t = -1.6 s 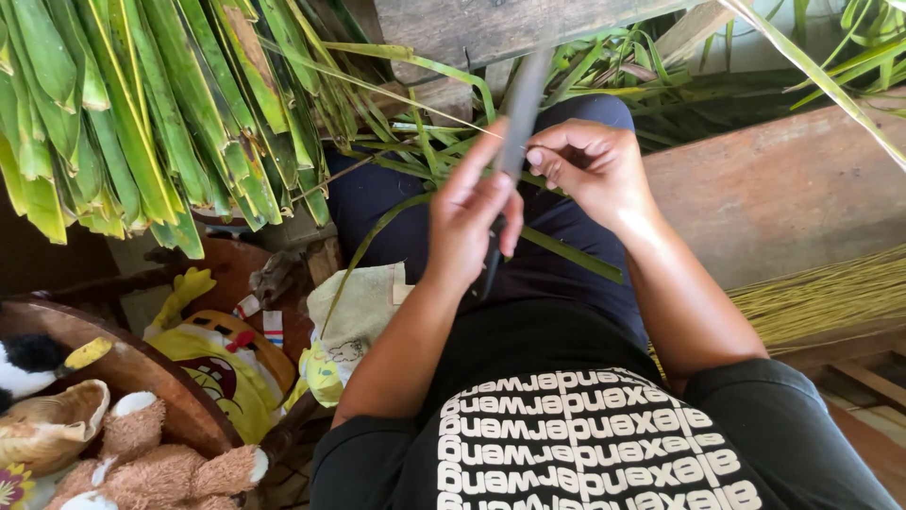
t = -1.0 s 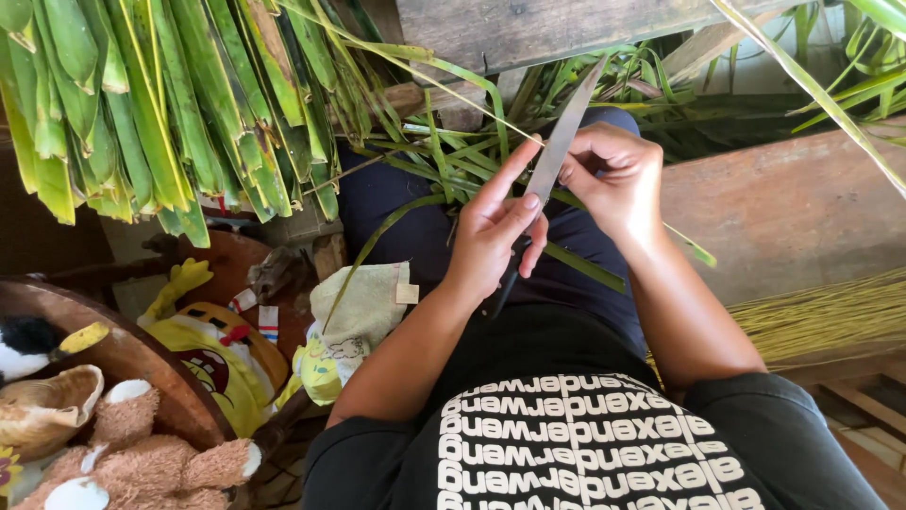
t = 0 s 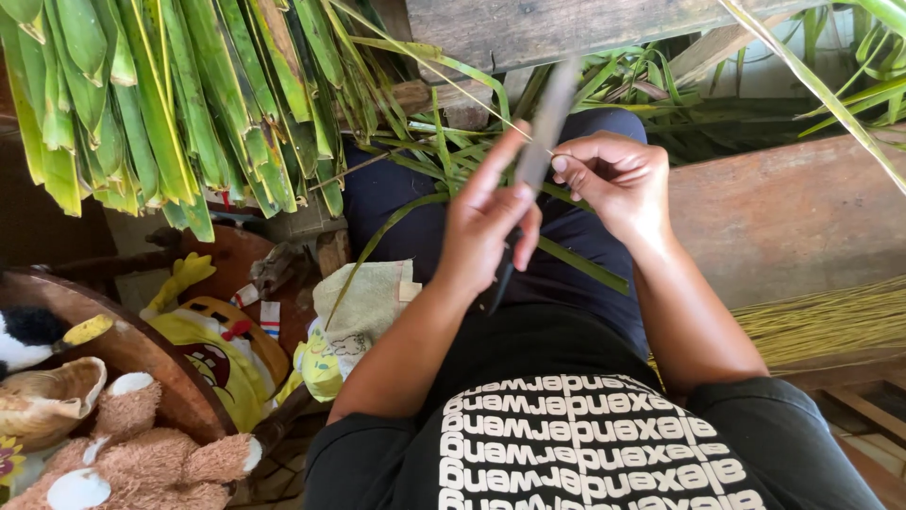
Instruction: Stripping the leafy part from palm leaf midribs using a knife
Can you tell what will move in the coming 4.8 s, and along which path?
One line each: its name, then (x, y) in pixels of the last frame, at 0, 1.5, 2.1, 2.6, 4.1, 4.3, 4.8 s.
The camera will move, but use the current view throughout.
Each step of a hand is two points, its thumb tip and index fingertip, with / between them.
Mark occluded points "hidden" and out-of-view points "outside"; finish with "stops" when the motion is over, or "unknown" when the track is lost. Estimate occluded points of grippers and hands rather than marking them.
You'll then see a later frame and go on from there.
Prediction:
black-handled knife: (529, 178) (544, 179) (511, 169) (545, 187) (539, 192) (519, 174) (500, 151)
thin palm leaf midrib: (432, 68) (440, 65) (439, 74) (473, 61) (465, 55) (454, 48) (466, 35)
left hand: (525, 189)/(511, 120) (535, 197)/(534, 139) (505, 178)/(493, 120) (535, 207)/(534, 148) (533, 209)/(530, 149) (514, 188)/(508, 131) (495, 170)/(474, 97)
right hand: (559, 161)/(556, 157) (563, 163)/(563, 168) (562, 167)/(559, 164) (566, 164)/(563, 172) (563, 180)/(553, 181) (563, 184)/(553, 178) (572, 179)/(560, 170)

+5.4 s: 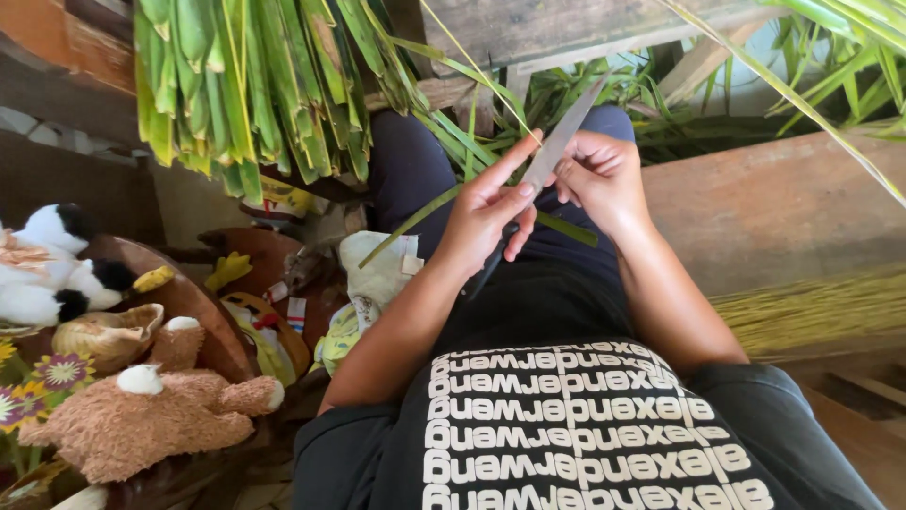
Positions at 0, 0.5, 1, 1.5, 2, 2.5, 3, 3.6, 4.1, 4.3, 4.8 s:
black-handled knife: (538, 174) (510, 157) (496, 151) (479, 132) (530, 172) (528, 177) (520, 168) (505, 161) (497, 154) (503, 159) (524, 176)
thin palm leaf midrib: (471, 61) (464, 72) (475, 70) (452, 77) (469, 76) (455, 76) (449, 81) (453, 81) (442, 79) (450, 75) (464, 73)
left hand: (530, 189)/(531, 134) (507, 165)/(501, 118) (499, 154)/(487, 95) (479, 146)/(465, 93) (525, 182)/(524, 133) (526, 186)/(524, 139) (517, 178)/(516, 127) (503, 170)/(502, 118) (492, 165)/(491, 112) (500, 170)/(498, 116) (519, 188)/(523, 133)
right hand: (553, 159)/(547, 168) (553, 159)/(546, 157) (553, 158)/(544, 154) (547, 187)/(542, 185) (552, 172)/(552, 168) (550, 165)/(553, 159) (544, 170)/(546, 165) (562, 173)/(543, 167) (558, 179)/(544, 178) (541, 183)/(555, 169) (542, 166)/(538, 179)

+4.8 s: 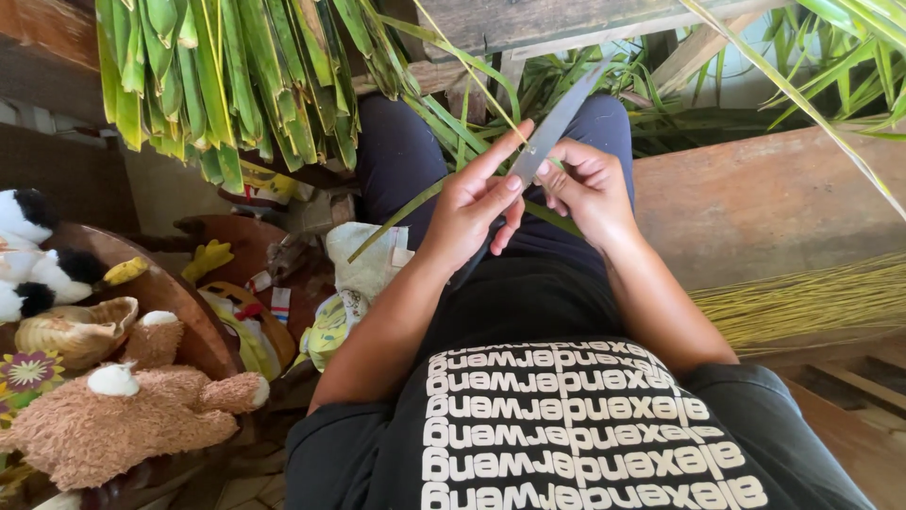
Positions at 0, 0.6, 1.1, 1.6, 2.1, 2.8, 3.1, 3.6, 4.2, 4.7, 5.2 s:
black-handled knife: (522, 170) (510, 158) (509, 157) (532, 177) (507, 161) (536, 164) (544, 168) (514, 159) (546, 182) (539, 174) (517, 152)
thin palm leaf midrib: (462, 60) (471, 71) (463, 72) (492, 69) (475, 74) (747, 85) (755, 148) (752, 206) (680, 257) (643, 232) (635, 233)
left hand: (517, 183)/(523, 125) (505, 169)/(506, 116) (506, 163)/(503, 110) (530, 187)/(531, 133) (504, 166)/(504, 118) (528, 178)/(520, 112) (535, 181)/(542, 134) (506, 166)/(520, 129) (538, 191)/(540, 129) (534, 181)/(524, 115) (516, 155)/(490, 80)
right hand: (540, 160)/(536, 173) (550, 158)/(545, 164) (552, 160)/(547, 160) (566, 153)/(554, 150) (559, 163)/(548, 154) (585, 144)/(595, 130) (572, 149)/(575, 144) (574, 156)/(564, 150) (581, 154)/(581, 160) (574, 144)/(574, 155) (566, 161)/(562, 158)

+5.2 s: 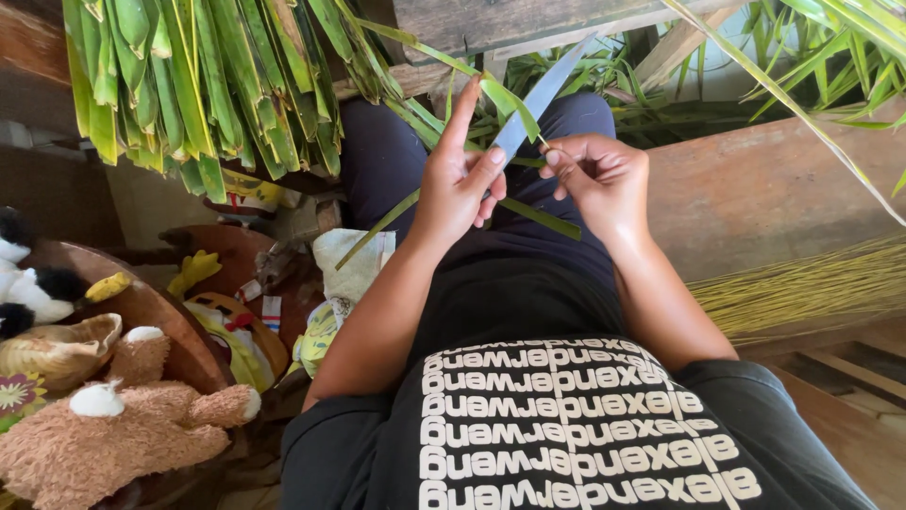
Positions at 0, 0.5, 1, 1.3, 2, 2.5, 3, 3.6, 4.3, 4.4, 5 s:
black-handled knife: (503, 149) (484, 130) (477, 127) (483, 128) (524, 157) (491, 115) (495, 129) (492, 130) (483, 130) (481, 128) (470, 117)
thin palm leaf midrib: (623, 227) (620, 226) (662, 259) (621, 219) (617, 218) (598, 216) (602, 211) (603, 199) (610, 186) (617, 182) (652, 187)
left hand: (502, 151)/(472, 77) (486, 139)/(476, 83) (477, 135)/(472, 95) (482, 125)/(477, 74) (524, 163)/(503, 86) (487, 127)/(457, 52) (495, 140)/(478, 68) (490, 140)/(485, 76) (478, 135)/(480, 93) (476, 134)/(477, 93) (462, 112)/(470, 77)
right hand: (552, 156)/(548, 153) (555, 156)/(549, 150) (553, 161)/(544, 154) (557, 155)/(547, 147) (557, 153)/(547, 155) (551, 164)/(537, 160) (553, 156)/(543, 152) (544, 150)/(531, 136) (540, 138)/(528, 123) (541, 135)/(529, 119) (540, 120)/(528, 109)

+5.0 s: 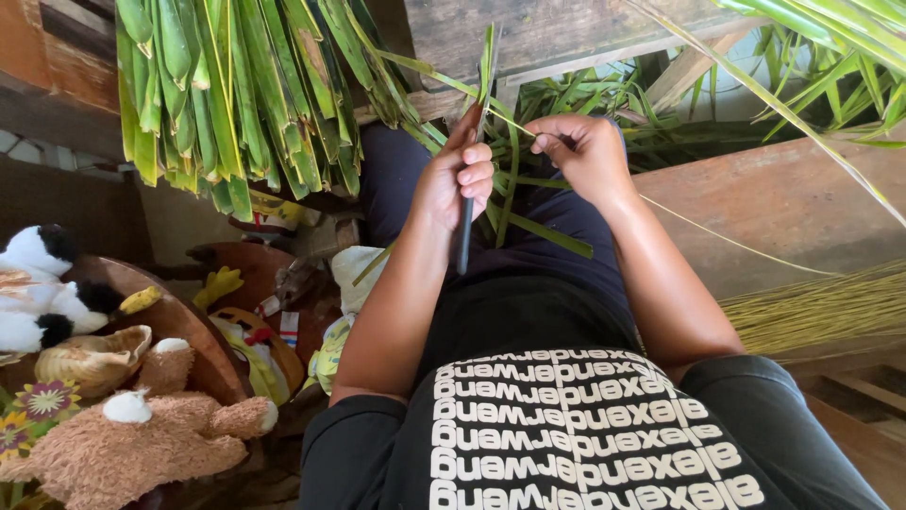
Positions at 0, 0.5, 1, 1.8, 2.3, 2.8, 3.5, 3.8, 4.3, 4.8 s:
black-handled knife: (477, 139) (483, 138) (504, 148) (505, 149) (479, 133) (478, 135) (478, 136) (492, 147) (524, 164) (476, 134)
thin palm leaf midrib: (654, 204) (664, 215) (656, 212) (645, 214) (644, 217) (641, 215) stops
left hand: (469, 135)/(477, 102) (483, 142)/(481, 96) (507, 157)/(499, 105) (506, 159)/(499, 110) (484, 144)/(472, 96) (482, 145)/(470, 98) (483, 146)/(469, 100) (497, 154)/(484, 107) (524, 172)/(520, 120) (480, 140)/(467, 90)
right hand: (543, 141)/(532, 131) (556, 132)/(545, 126) (547, 139)/(538, 136) (542, 143)/(537, 142) (548, 147)/(542, 147) stops

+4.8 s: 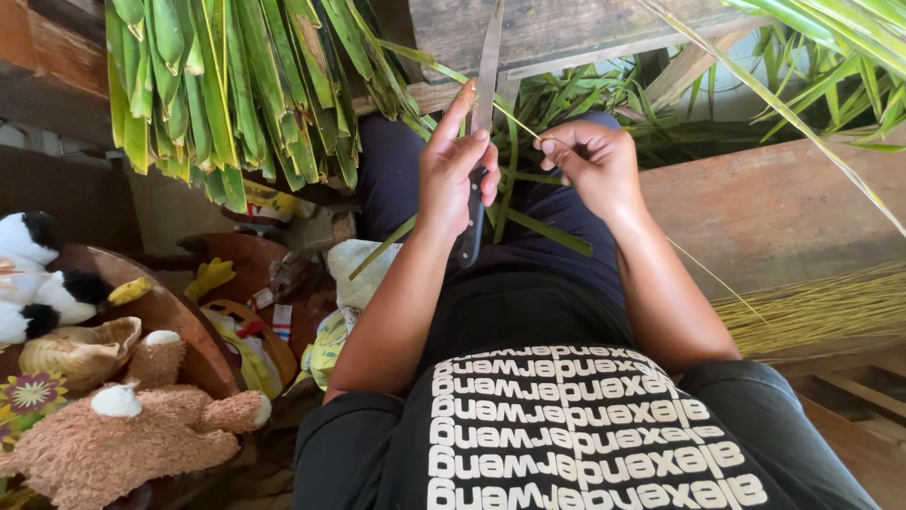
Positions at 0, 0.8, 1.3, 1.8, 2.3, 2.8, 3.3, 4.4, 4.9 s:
black-handled knife: (480, 127) (446, 115) (527, 159) (480, 129) (454, 119) (529, 160) (488, 127) (403, 177) (425, 157)
thin palm leaf midrib: (640, 215) (638, 222) (630, 211) (630, 216) (640, 213) (643, 217) (655, 217) (574, 67) hidden
left hand: (484, 134)/(472, 83) (453, 120)/(427, 72) (527, 169)/(519, 110) (483, 138)/(474, 94) (458, 123)/(442, 76) (529, 169)/(525, 118) (492, 135)/(477, 93) (419, 198)/(403, 145) (442, 165)/(429, 144)
right hand: (548, 146)/(541, 145) (548, 158)/(538, 159) (543, 138)/(536, 145) (538, 145)/(530, 145) (561, 146)/(554, 144) (545, 149)/(542, 147) (554, 153)/(552, 150) (527, 152)/(517, 162) (496, 162)/(483, 148)

